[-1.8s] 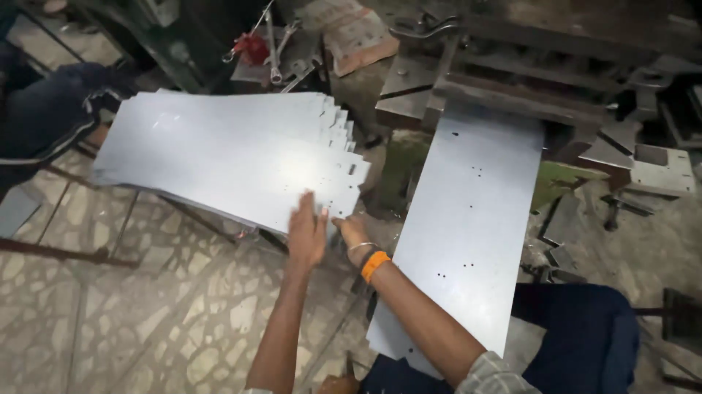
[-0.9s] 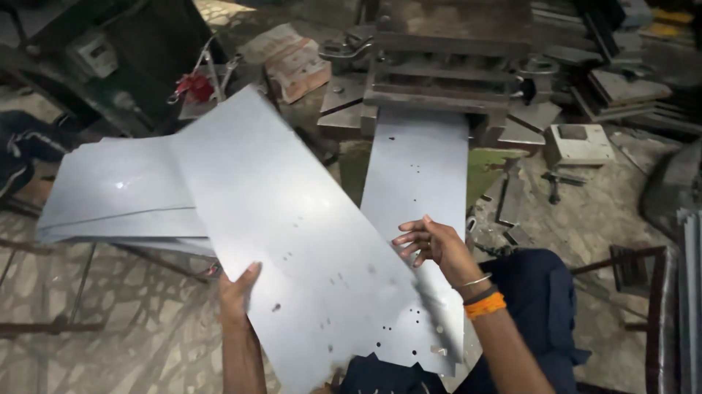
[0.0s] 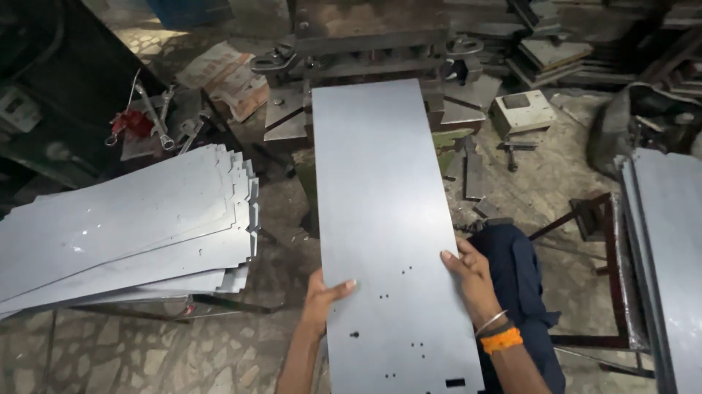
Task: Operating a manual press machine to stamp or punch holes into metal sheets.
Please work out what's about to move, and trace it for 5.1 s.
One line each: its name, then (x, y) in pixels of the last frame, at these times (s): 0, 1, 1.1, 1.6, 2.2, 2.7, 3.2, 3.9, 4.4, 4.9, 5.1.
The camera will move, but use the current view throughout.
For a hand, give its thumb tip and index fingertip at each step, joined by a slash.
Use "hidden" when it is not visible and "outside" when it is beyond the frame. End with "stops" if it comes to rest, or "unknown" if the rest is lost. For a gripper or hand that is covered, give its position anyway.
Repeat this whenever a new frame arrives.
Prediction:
punched grey metal sheet: (387, 235) (386, 154) (385, 152) (385, 152) (388, 156) (385, 162) (395, 245) (350, 242) stops
punched grey metal sheet: (115, 224) (115, 224) (115, 224) (115, 224) (115, 224) (115, 224) (115, 224) (115, 224) (98, 249) (168, 240) (193, 258)
left hand: (358, 286)/(346, 274) (342, 145)/(338, 135) (346, 143)/(340, 134) (346, 143)/(340, 136) (348, 146)/(342, 139) (347, 147)/(340, 139) (351, 231)/(337, 225) (284, 244)/(278, 225) (227, 234)/(187, 223) (167, 295)/(180, 292) (195, 290)/(179, 284)
right hand: (447, 253)/(447, 237) (428, 135)/(430, 126) (427, 135)/(427, 126) (431, 133)/(433, 126) (432, 136)/(434, 129) (430, 138)/(434, 128) (444, 221)/(444, 210) (410, 208)/(410, 195) (251, 238)/(256, 227) (250, 249)/(255, 248) (307, 247)/(300, 287)

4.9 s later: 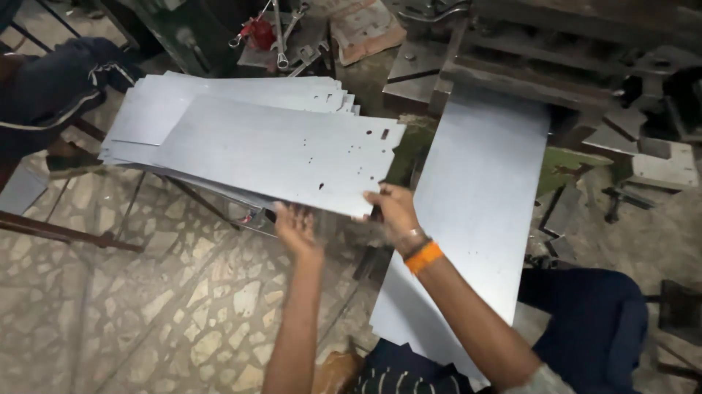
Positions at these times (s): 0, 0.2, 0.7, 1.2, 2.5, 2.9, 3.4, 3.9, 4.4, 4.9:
punched grey metal sheet: (280, 151) (298, 177) (440, 233) (495, 227) (527, 136) (520, 140) (525, 141) (529, 144) (512, 214) (504, 248)
left hand: (280, 201)/(283, 202) (305, 208)/(290, 196) (410, 276)/(394, 248) (468, 266)/(451, 241) (498, 112)/(492, 105) (483, 113)/(479, 108) (488, 111)/(481, 112) (493, 112)/(485, 113) (449, 179)/(451, 177) (466, 217)/(461, 205)
right hand: (367, 191)/(369, 193) (431, 214)/(406, 249) (518, 252)/(509, 233) (571, 275)/(573, 252) (586, 135)/(590, 126) (581, 139)/(588, 131) (582, 140)/(587, 133) (585, 142)/(592, 132) (582, 230)/(567, 226) (545, 242)/(551, 235)

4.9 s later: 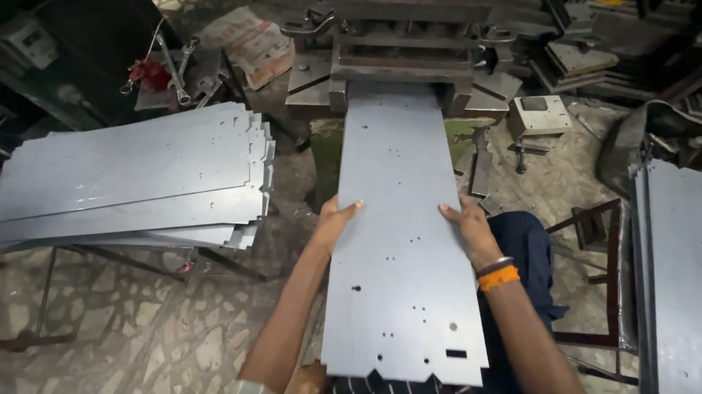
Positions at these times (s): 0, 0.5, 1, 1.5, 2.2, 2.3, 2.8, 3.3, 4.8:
punched grey metal sheet: (401, 224) (378, 209) stops
punched grey metal sheet: (126, 164) (126, 164) (124, 183) (192, 189) (369, 235) (400, 225) (424, 188) (412, 121) (408, 105)
left hand: (366, 206)/(361, 196) (244, 171)/(240, 162) (254, 178)/(222, 168) (159, 233)/(174, 227) (330, 269)/(310, 250) (354, 258)/(336, 239) (366, 201)/(358, 197) (350, 107)/(353, 101) (359, 92)/(356, 87)
right hand: (442, 206)/(447, 197) (380, 202)/(380, 185) (280, 204)/(282, 200) (286, 218)/(295, 218) (482, 206)/(433, 221) (476, 222)/(458, 218) (482, 211)/(481, 202) (452, 119)/(456, 114) (453, 99)/(455, 90)

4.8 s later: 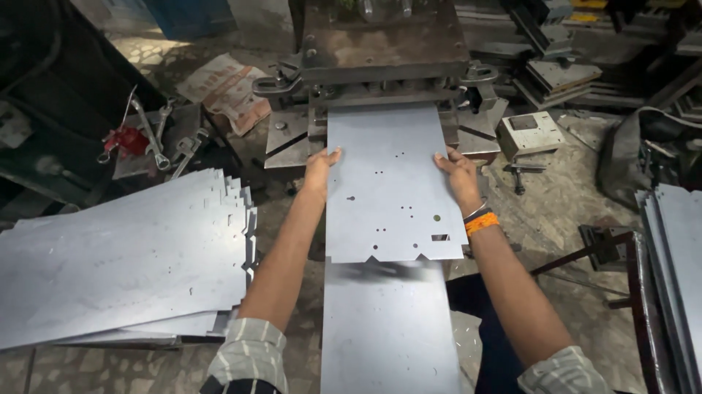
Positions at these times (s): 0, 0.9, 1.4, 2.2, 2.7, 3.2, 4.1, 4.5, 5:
punched grey metal sheet: (389, 177) (392, 185) (394, 262) (390, 276) (399, 319) stops
punched grey metal sheet: (121, 257) (121, 257) (121, 257) (121, 257) (104, 298) (114, 300) (355, 286) (404, 257) (408, 242)
left hand: (341, 153)/(337, 147) (337, 154)/(338, 154) (348, 259)/(343, 248) (344, 265)/(337, 261) (203, 265)/(178, 255) (195, 294)/(176, 281) (295, 329)/(292, 309) (355, 271)/(351, 254) (341, 251)/(341, 239)
right hand: (437, 155)/(438, 145) (439, 158)/(447, 148) (454, 251)/(455, 243) (434, 246)/(438, 231) (319, 272)/(315, 256) (247, 293)/(253, 287) (456, 275)/(434, 279) (474, 279)/(467, 259) (483, 267)/(484, 243)

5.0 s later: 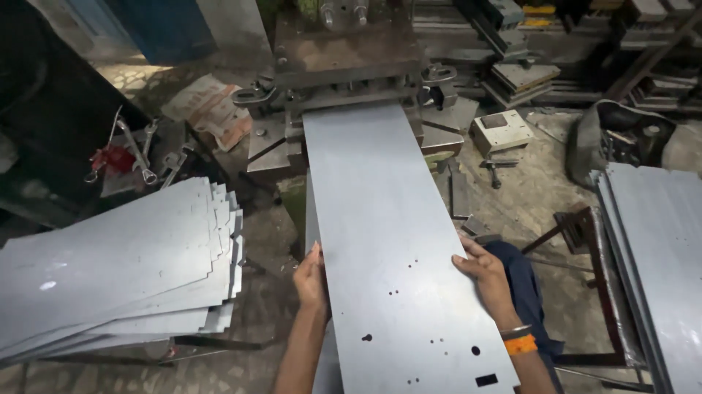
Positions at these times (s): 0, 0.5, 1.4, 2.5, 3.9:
punched grey metal sheet: (389, 246) (370, 195) (369, 181) (369, 184) (385, 287)
left hand: (323, 258)/(322, 246) (319, 183)/(316, 179) (324, 162)/(321, 160) (326, 161)/(319, 162) (336, 309)/(332, 296)
right hand: (457, 261)/(457, 239) (413, 170)/(415, 159) (413, 154)/(414, 141) (409, 152)/(409, 143) (442, 299)/(444, 274)

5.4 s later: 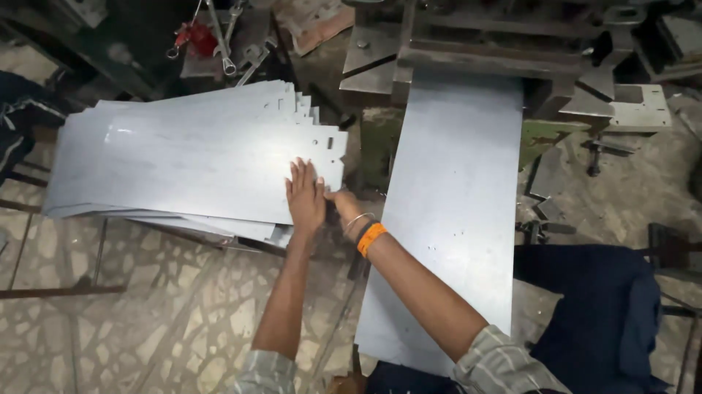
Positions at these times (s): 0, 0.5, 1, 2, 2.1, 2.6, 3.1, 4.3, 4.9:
punched grey metal sheet: (197, 166) (281, 201) (402, 239) (514, 208) (508, 202) (489, 128) (496, 129) (485, 132) (494, 135)
left hand: (321, 180)/(309, 162) (265, 237)/(272, 233) (356, 277)/(352, 257) (446, 235)/(446, 218) (452, 212)/(442, 191) (449, 86)/(444, 85) (452, 87)/(447, 86) (445, 89)/(442, 86) (455, 90)/(449, 84)
right hand: (325, 194)/(331, 193) (393, 227)/(385, 239) (527, 239)/(487, 238) (586, 239)/(582, 214) (581, 206)/(578, 192) (560, 101)/(565, 90) (566, 102)/(569, 89) (555, 109)/(564, 97) (566, 102)/(575, 90)

